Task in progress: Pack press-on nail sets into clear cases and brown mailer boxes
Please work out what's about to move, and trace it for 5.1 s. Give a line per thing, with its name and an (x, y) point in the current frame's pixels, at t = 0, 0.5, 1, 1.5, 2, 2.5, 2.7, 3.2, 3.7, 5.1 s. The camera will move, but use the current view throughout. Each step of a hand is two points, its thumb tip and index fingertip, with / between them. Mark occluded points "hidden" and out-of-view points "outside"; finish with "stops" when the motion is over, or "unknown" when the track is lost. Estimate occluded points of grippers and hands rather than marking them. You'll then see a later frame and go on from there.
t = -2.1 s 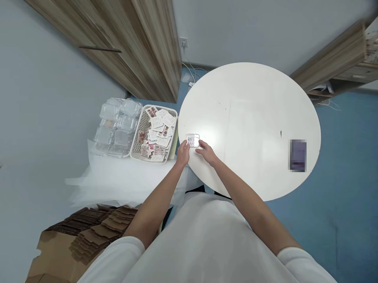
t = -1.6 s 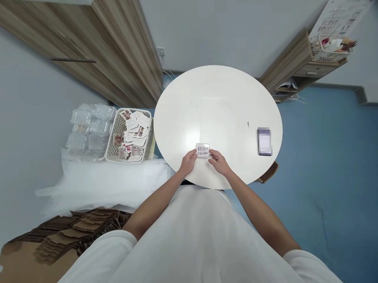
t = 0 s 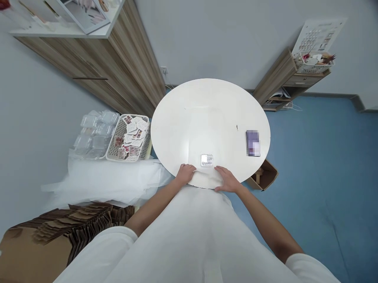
white foam wrapping sheet: (204, 145) (203, 151) (203, 151) (204, 154) (203, 166) (202, 160) (201, 159) (203, 159) (205, 160) (204, 156)
left hand: (193, 173)/(197, 173) (191, 164)/(191, 161) (195, 164)/(200, 156) (202, 171)/(205, 163) (200, 181)/(201, 174) (195, 165)/(197, 163) (192, 161)/(190, 162) (191, 161)/(188, 153) (201, 174)/(205, 164) (200, 167)/(204, 158)
right hand: (215, 189)/(215, 170) (219, 160)/(220, 166) (216, 164)/(209, 161) (209, 170)/(207, 164) (207, 181)/(207, 177) (209, 163)/(208, 167) (211, 164)/(210, 162) (218, 165)/(216, 160) (211, 175)/(208, 167) (210, 168)/(207, 159)

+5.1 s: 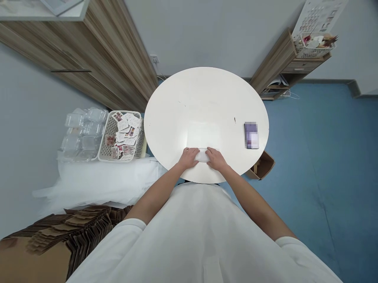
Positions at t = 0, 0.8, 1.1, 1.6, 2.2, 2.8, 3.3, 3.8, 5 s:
left hand: (198, 163)/(202, 153) (191, 155)/(189, 158) (190, 152)/(185, 154) (201, 160)/(203, 153) (201, 166)/(204, 157) (205, 169)/(208, 158) (206, 171)/(212, 160) (192, 165)/(184, 160) (199, 159)/(202, 155)
right hand: (209, 163)/(205, 154) (209, 152)/(208, 151) (216, 151)/(213, 149) (219, 159)/(225, 151) (213, 153)/(215, 151) (215, 154)/(213, 149) (216, 159)/(215, 148) (209, 160)/(206, 149) (203, 153)/(202, 152)

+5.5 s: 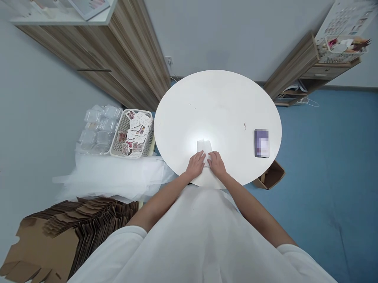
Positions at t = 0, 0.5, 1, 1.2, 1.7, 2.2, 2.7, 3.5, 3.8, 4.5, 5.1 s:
white foam wrapping sheet: (204, 152) (205, 154) (207, 166) (208, 162) (209, 159) (207, 159) (176, 143) (162, 129) stops
left hand: (203, 163)/(206, 155) (202, 162)/(206, 154) (205, 174)/(206, 166) (203, 165)/(202, 160) (204, 163)/(206, 159) (202, 165)/(200, 160) (171, 149)/(170, 145) (161, 142)/(158, 133) (160, 142)/(157, 133) (161, 162)/(160, 155) (78, 254)/(77, 240)
right hand: (210, 159)/(208, 154) (208, 167)/(203, 158) (211, 173)/(209, 169) (211, 160)/(210, 158) (215, 171)/(212, 164) (214, 169)/(212, 162) (180, 152)/(180, 145) (166, 140)/(167, 132) (168, 142)/(171, 133) (182, 155)/(182, 152) (133, 197)/(128, 188)

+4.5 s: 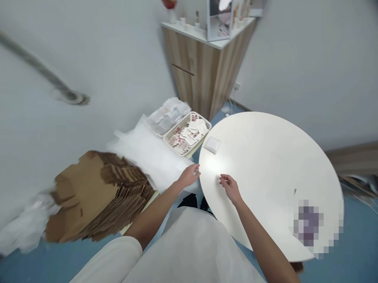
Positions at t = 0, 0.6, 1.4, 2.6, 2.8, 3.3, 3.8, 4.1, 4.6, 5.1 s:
brown cardboard mailer box: (80, 193) (80, 193) (98, 185) (78, 185) (71, 167) (173, 170) (244, 195) (245, 190) (241, 187) (241, 185)
left hand: (201, 173)/(201, 166) (119, 213)/(121, 199) (96, 217)/(100, 220) (33, 237)/(15, 223) (30, 227)/outside (127, 199)/(133, 189) (225, 196)/(230, 190) (233, 192)/(236, 186) (229, 205)/(235, 188) (223, 201)/(233, 197)
right hand: (222, 180)/(221, 176) (166, 189)/(166, 178) (111, 180)/(113, 176) (76, 196)/(59, 181) (92, 194)/(74, 179) (202, 209)/(211, 194) (272, 229)/(263, 220) (260, 217)/(269, 210) (263, 211)/(273, 204) (265, 190)/(268, 184)

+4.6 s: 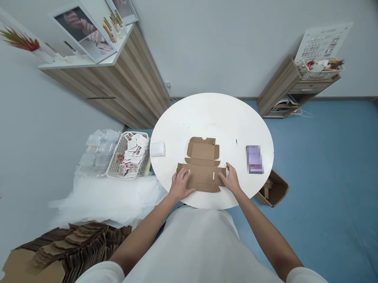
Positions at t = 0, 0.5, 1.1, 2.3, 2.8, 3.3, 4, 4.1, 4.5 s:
left hand: (194, 189)/(191, 172) (190, 189)/(197, 180) (193, 194)/(197, 170) unknown
right hand: (222, 173)/(227, 162) (216, 157)/(217, 151) (222, 166)/(221, 160) (206, 189)/(203, 167) (204, 190)/(201, 169) (205, 193)/(200, 170) (207, 192)/(202, 171) (207, 193)/(202, 171) (221, 180)/(230, 172)

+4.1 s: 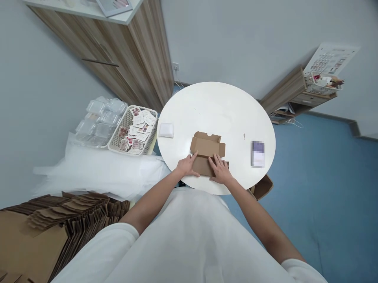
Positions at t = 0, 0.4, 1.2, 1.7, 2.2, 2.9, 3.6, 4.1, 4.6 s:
brown cardboard mailer box: (207, 156) (209, 154) (209, 154) (212, 155) (212, 156) (221, 145) stops
left hand: (200, 177)/(197, 154) (203, 175)/(198, 153) (204, 177)/(199, 154) (205, 176)/(200, 154) (195, 170)/(192, 162) (209, 164)/(206, 153) (198, 164)/(192, 156) (164, 137)/(156, 133) (161, 134)/(162, 132)
right hand: (210, 179)/(209, 158) (226, 169)/(234, 163) (220, 168)/(222, 169) (220, 169)/(221, 171) (223, 169)/(224, 169) (232, 162)/(230, 159) (231, 165)/(236, 156) (177, 137)/(180, 137) (173, 133)/(175, 133)

